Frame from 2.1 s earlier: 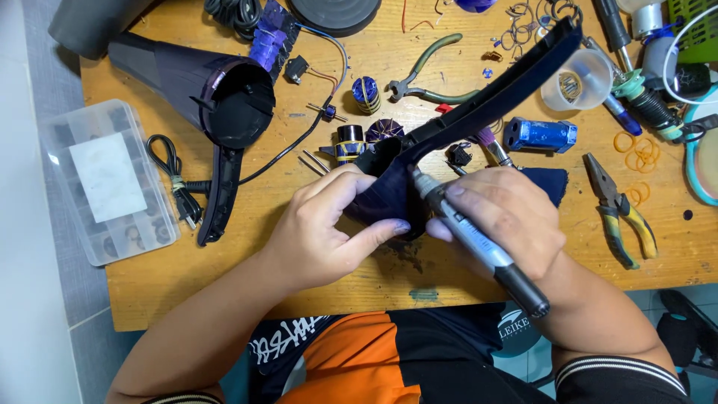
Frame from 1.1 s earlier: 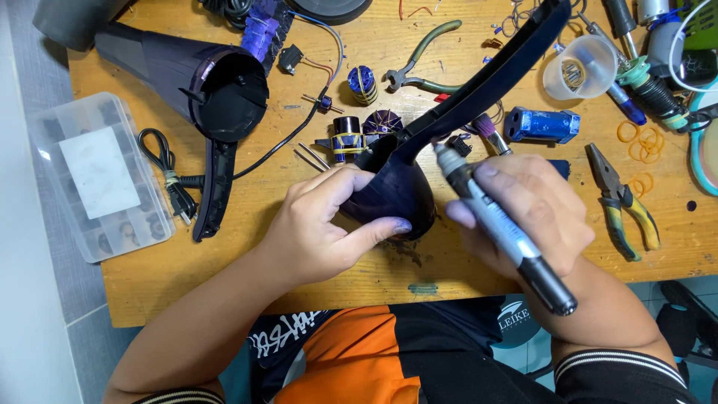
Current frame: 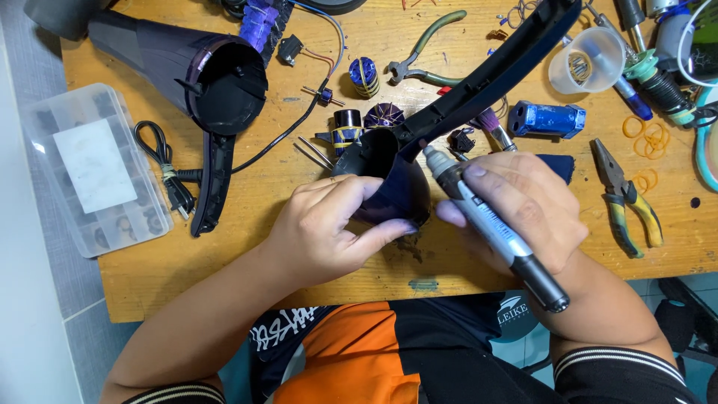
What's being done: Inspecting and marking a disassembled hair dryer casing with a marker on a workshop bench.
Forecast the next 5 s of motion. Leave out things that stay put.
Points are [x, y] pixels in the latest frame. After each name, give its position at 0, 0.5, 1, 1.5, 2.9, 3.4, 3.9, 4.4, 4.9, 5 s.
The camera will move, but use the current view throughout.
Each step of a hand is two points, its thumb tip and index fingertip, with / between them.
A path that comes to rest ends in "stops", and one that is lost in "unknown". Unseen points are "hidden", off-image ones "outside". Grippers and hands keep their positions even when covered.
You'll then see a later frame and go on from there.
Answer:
dark purple hair dryer rear casing with handle: [406, 146] [407, 151] [401, 151] [400, 154] [405, 152] [407, 149] [404, 154] [395, 156] [393, 160] [392, 162]
black and silver marker: [496, 228] [545, 200] [593, 180] [662, 141] [482, 241] [492, 230] [509, 215] [543, 207] [548, 206] [533, 205]
left hand: [409, 225]/[384, 195] [409, 226]/[382, 197] [398, 215]/[373, 199] [392, 212]/[371, 198] [402, 214]/[384, 193] [402, 214]/[382, 195] [396, 208]/[386, 195] [384, 201]/[370, 193] stops
right hand: [440, 210]/[469, 180] [487, 173]/[525, 141] [532, 153]/[573, 114] [606, 115]/[651, 77] [428, 226]/[456, 194] [432, 219]/[458, 184] [455, 194]/[477, 163] [482, 188]/[507, 149] [491, 184]/[517, 145] [477, 184]/[499, 150]

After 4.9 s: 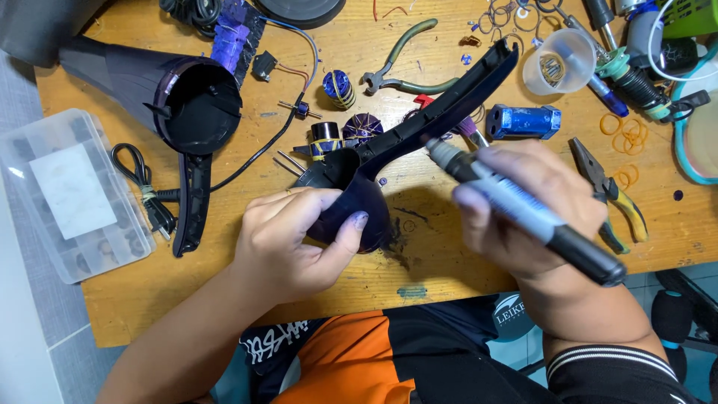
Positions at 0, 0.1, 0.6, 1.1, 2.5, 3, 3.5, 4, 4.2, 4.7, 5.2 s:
dark purple hair dryer rear casing with handle: [368, 171] [367, 173] [365, 171] [361, 171] [354, 173] [357, 172] [358, 170] [363, 132] [358, 132] [349, 177] [346, 172]
black and silver marker: [521, 210] [506, 209] [519, 202] [582, 169] [664, 123] [618, 145] [608, 152] [457, 143] [442, 147] [414, 155] [516, 168]
left hand: [359, 215]/[345, 208] [358, 216]/[344, 208] [354, 213]/[340, 207] [348, 211]/[339, 208] [336, 210]/[325, 206] [337, 212]/[327, 207] [340, 208]/[327, 205] [338, 196]/[342, 170] [344, 198]/[347, 171] [380, 243]/[314, 123] [346, 200]/[326, 108]
right hand: [463, 191]/[487, 151] [450, 191]/[471, 156] [464, 181]/[484, 147] [513, 142]/[540, 109] [602, 102]/[608, 79] [558, 122]/[574, 88] [553, 131]/[559, 103] [409, 217]/[441, 91] [391, 209]/[426, 99] [390, 206]/[399, 141] [469, 192]/[508, 144]

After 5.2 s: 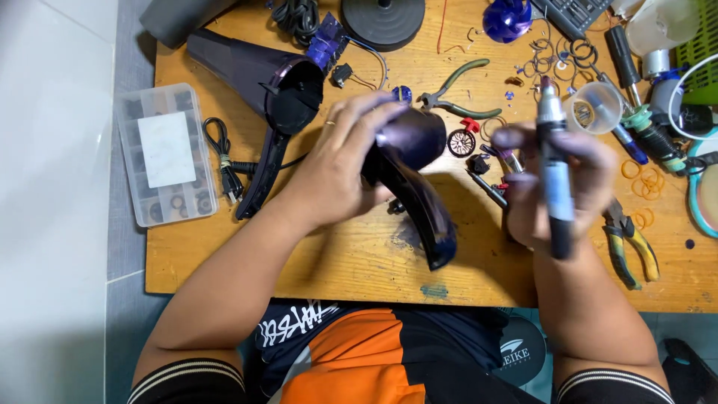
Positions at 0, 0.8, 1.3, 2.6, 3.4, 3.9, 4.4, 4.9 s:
dark purple hair dryer rear casing with handle: [404, 163] [402, 144] [398, 143] [394, 140] [389, 134] stops
black and silver marker: [554, 168] [591, 311] [606, 291] [603, 301] [574, 296] [587, 296] [586, 305] [578, 295]
left hand: [396, 189]/[401, 106] [408, 153]/[396, 98] [406, 152]/[393, 95] [400, 144]/[387, 90] [399, 146]/[378, 82] [400, 145]/[377, 83] [397, 142]/[374, 82] [391, 146]/[379, 90]
right hand: [511, 187]/[550, 149] [540, 312]/[549, 272] [558, 295]/[543, 259] [545, 296]/[542, 255] [523, 296]/[533, 253] [530, 295]/[541, 254] [532, 303]/[534, 256] [532, 298]/[527, 251]

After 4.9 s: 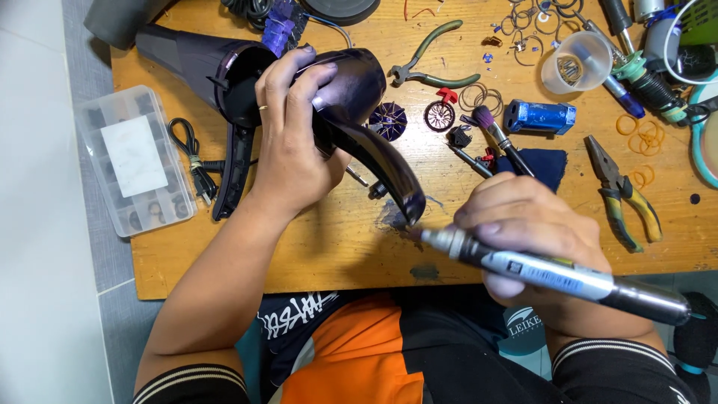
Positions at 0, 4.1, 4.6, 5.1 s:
dark purple hair dryer rear casing with handle: [350, 119] [382, 102] [383, 106] [414, 93]
black and silver marker: [550, 275] [489, 107] [491, 111] [533, 114]
right hand: [502, 281]/[496, 231] [432, 161]/[476, 65] [435, 168]/[477, 70] [460, 167]/[533, 75]

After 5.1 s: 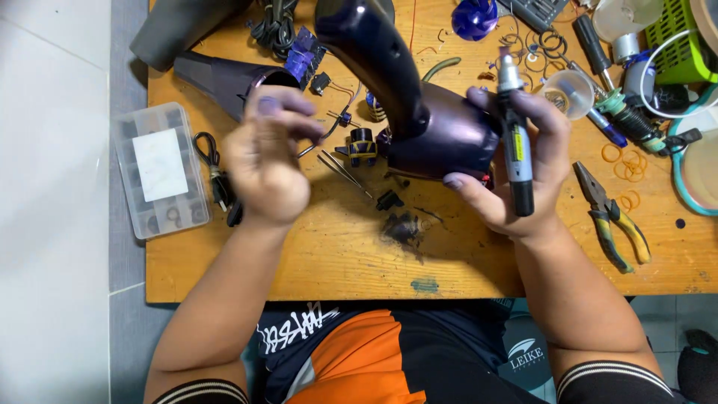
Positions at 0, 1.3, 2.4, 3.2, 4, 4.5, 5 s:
dark purple hair dryer rear casing with handle: [415, 116] [399, 117] [412, 121] [391, 154] [393, 171] [405, 169] [405, 172]
black and silver marker: [516, 135] [499, 136] [490, 135] [536, 191] [533, 203] [497, 207] [488, 217]
right hand: [455, 180]/[514, 102] [443, 180]/[496, 102] [451, 170]/[483, 100] [496, 193]/[509, 155] [490, 205]/[509, 166] [449, 206]/[472, 175] [440, 211]/[469, 187]

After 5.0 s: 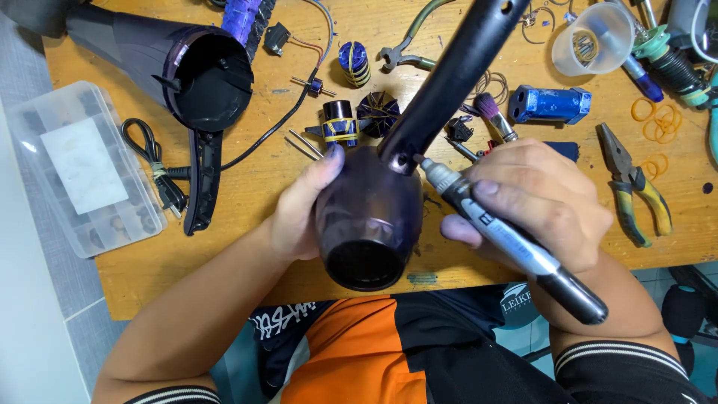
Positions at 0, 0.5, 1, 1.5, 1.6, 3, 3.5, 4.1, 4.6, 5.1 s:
black and silver marker: [510, 239] [523, 231] [524, 245] [539, 234] [513, 237] [499, 216] [494, 236] [506, 233] [500, 233] [551, 221]
left hand: [337, 152]/[404, 176] [350, 169]/[397, 173] [341, 170]/[398, 174] [353, 174]/[391, 166] [355, 176]/[391, 180] [359, 187]/[392, 192] [367, 194]/[398, 163] [373, 201]/[386, 142] [387, 206]/[373, 128] [395, 210]/[365, 125]
right hand: [446, 228]/[485, 197] [459, 221]/[499, 186] [468, 235]/[505, 198] [469, 219]/[510, 188] [458, 224]/[494, 193] [458, 224]/[474, 179] [452, 241]/[472, 190] [460, 237]/[484, 186] [454, 233]/[474, 187] [497, 216]/[521, 171]

